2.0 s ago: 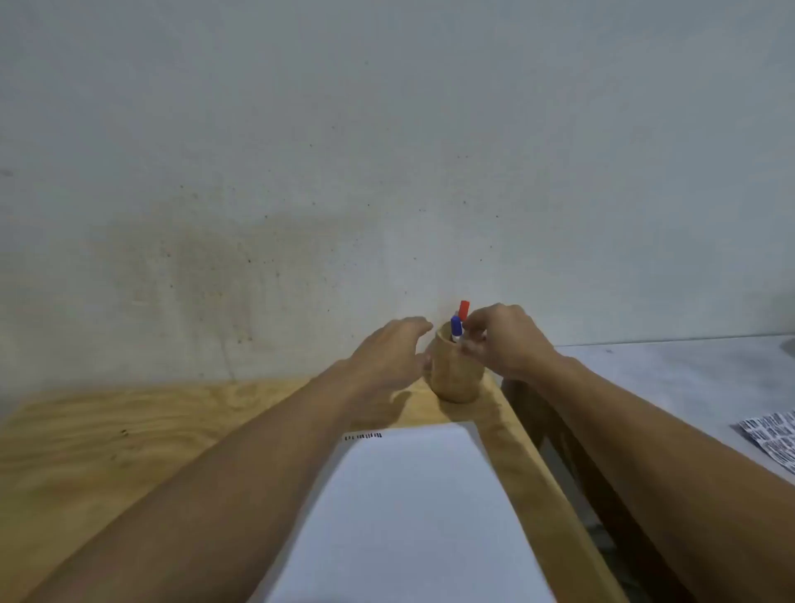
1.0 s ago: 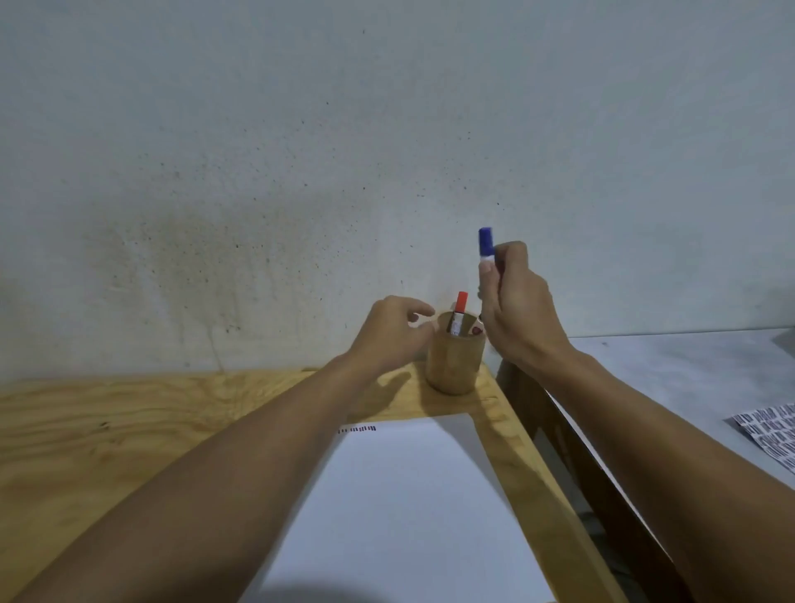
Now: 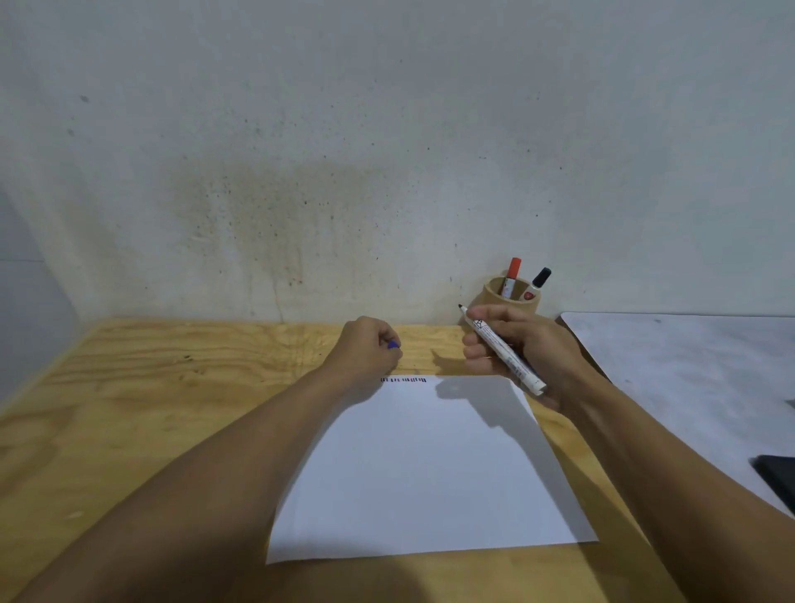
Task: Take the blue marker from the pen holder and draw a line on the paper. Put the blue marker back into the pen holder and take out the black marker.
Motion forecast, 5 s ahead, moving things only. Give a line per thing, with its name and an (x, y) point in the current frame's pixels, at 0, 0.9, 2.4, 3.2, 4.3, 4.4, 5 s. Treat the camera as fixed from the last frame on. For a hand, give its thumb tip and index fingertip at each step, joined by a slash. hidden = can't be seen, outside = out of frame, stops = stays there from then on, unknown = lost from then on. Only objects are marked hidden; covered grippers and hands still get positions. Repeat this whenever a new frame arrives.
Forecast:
blue marker: (503, 351) (479, 350) (483, 340) (490, 325) (537, 278) (544, 283) hidden
blue marker cap: (393, 344) (401, 353) (413, 342) (439, 336) (549, 267) (554, 274) hidden
left hand: (394, 350)/(398, 350) (419, 394)/(415, 380) (405, 346)/(409, 338) (435, 338)/(439, 336) (471, 324)/(498, 292) (474, 325)/(499, 294) (467, 327)/(499, 292)
right hand: (492, 328)/(468, 319) (446, 368)/(453, 369) (458, 345)/(460, 344) (462, 322)/(453, 336) (516, 276)/(536, 248) (521, 286)/(538, 257) (526, 286)/(525, 293)

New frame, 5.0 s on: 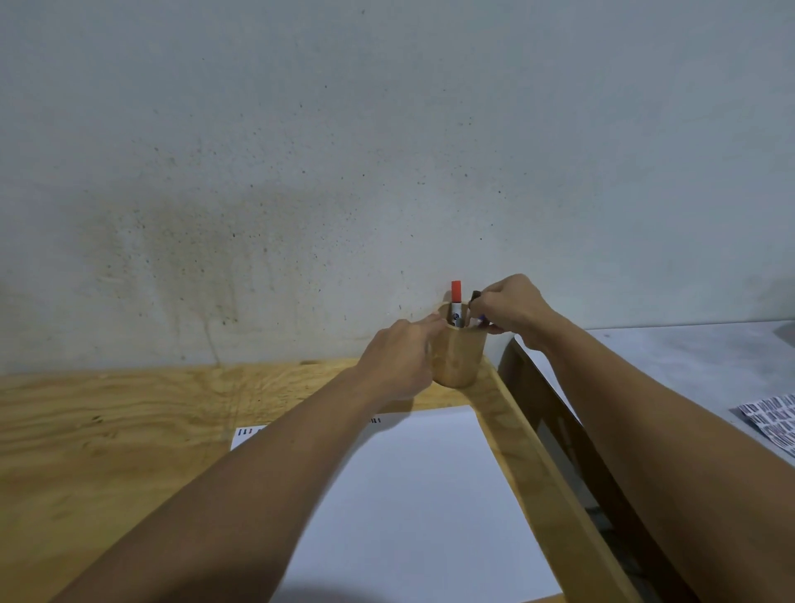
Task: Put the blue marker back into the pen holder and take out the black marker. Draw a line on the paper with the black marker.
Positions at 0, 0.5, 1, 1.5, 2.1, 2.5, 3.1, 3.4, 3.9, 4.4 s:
black marker: (476, 310) (454, 310) (496, 222) (438, 322) (463, 333) (443, 353) (433, 383) (425, 395) (423, 398) (437, 387)
black marker cap: (476, 297) (455, 300) (484, 199) (414, 317) hidden hidden (366, 386) stops
left hand: (417, 359)/(448, 320) (417, 362)/(449, 314) (437, 341)/(438, 288) (402, 317)/(412, 313) (349, 389)/(357, 384) (353, 384)/(361, 390) (378, 418)/(370, 406) (377, 431)/(369, 414) (376, 431)/(367, 412) (375, 391)/(374, 374)
right hand: (475, 312)/(475, 319) (450, 315)/(452, 304) (488, 214)/(483, 198) (435, 327)/(436, 318) (441, 350)/(422, 334) (420, 356)/(414, 371) (402, 399)/(412, 390) (395, 410)/(400, 408) (396, 413)/(398, 410) (406, 391)/(415, 386)

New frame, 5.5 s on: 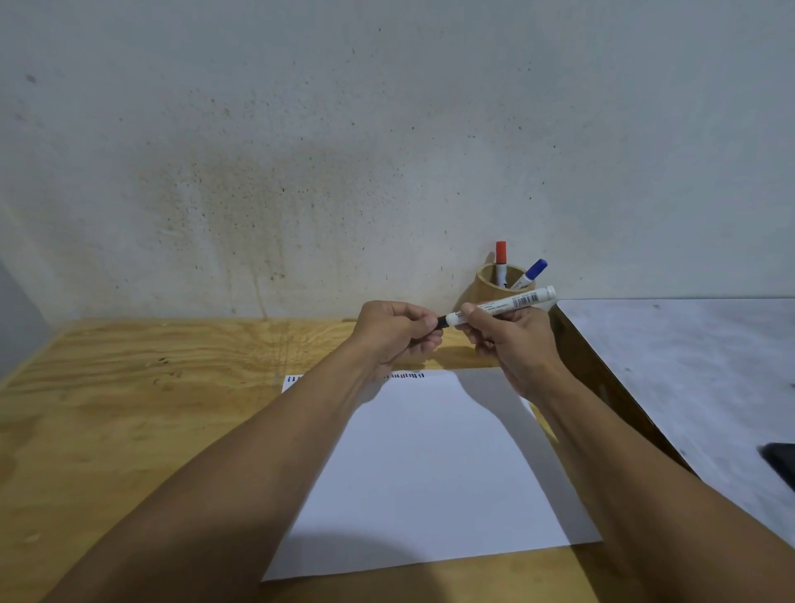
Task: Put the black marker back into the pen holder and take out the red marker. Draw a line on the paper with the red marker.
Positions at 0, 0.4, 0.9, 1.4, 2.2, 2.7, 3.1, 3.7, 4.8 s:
black marker: (494, 307) (549, 249) (538, 257) (526, 275) stops
red permanent marker: (501, 270) (501, 270) (501, 270) (506, 264) (528, 188) (469, 315) (468, 333) (507, 320) (475, 351)
black marker cap: (439, 323) (506, 293) (561, 231) (551, 244) (536, 264) stops
red marker cap: (501, 252) (501, 252) (501, 252) (506, 249) (510, 166) (440, 312) (411, 336) (390, 341) (389, 344)
left hand: (435, 325)/(437, 324) (467, 313)/(463, 311) (465, 319)/(488, 273) (458, 319)/(490, 273) (466, 306)/(466, 252) (437, 320)/(442, 310) (410, 337)/(407, 345) (394, 355)/(391, 348) (422, 385)/(412, 365)
right hand: (465, 305)/(461, 316) (521, 256)/(511, 271) (543, 241)/(541, 234) (503, 263)/(514, 266) (519, 184)/(518, 168) (458, 314)/(466, 320) (461, 339)/(465, 341) (474, 324)/(464, 301) (439, 367)/(444, 367)

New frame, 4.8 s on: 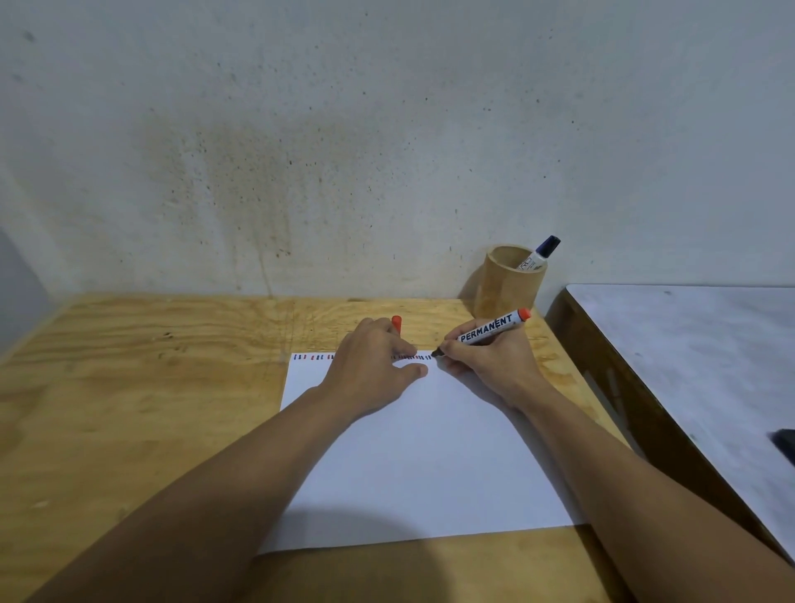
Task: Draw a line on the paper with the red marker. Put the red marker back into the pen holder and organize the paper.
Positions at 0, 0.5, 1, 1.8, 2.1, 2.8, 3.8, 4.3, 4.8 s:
red permanent marker: (483, 332) (497, 325) (496, 312) (507, 272) (531, 253) (535, 235) (529, 250) stops
red marker cap: (396, 323) (396, 326) (400, 308) (445, 286) (474, 279) hidden (537, 235) stops
left hand: (430, 365)/(419, 345) (416, 346)/(394, 338) (405, 322)/(405, 312) (437, 290)/(441, 289) (470, 289)/(461, 277) (479, 302)/(503, 263) (473, 315)/(501, 257) (441, 343)/(417, 308) (400, 459)/(363, 390)
right hand: (446, 348)/(452, 348) (456, 334)/(464, 331) (457, 317)/(470, 308) (470, 275)/(471, 284) (490, 255)/(486, 276) (553, 208)/(546, 212) (542, 221)/(536, 206) (520, 336)/(518, 316) (483, 455)/(503, 422)

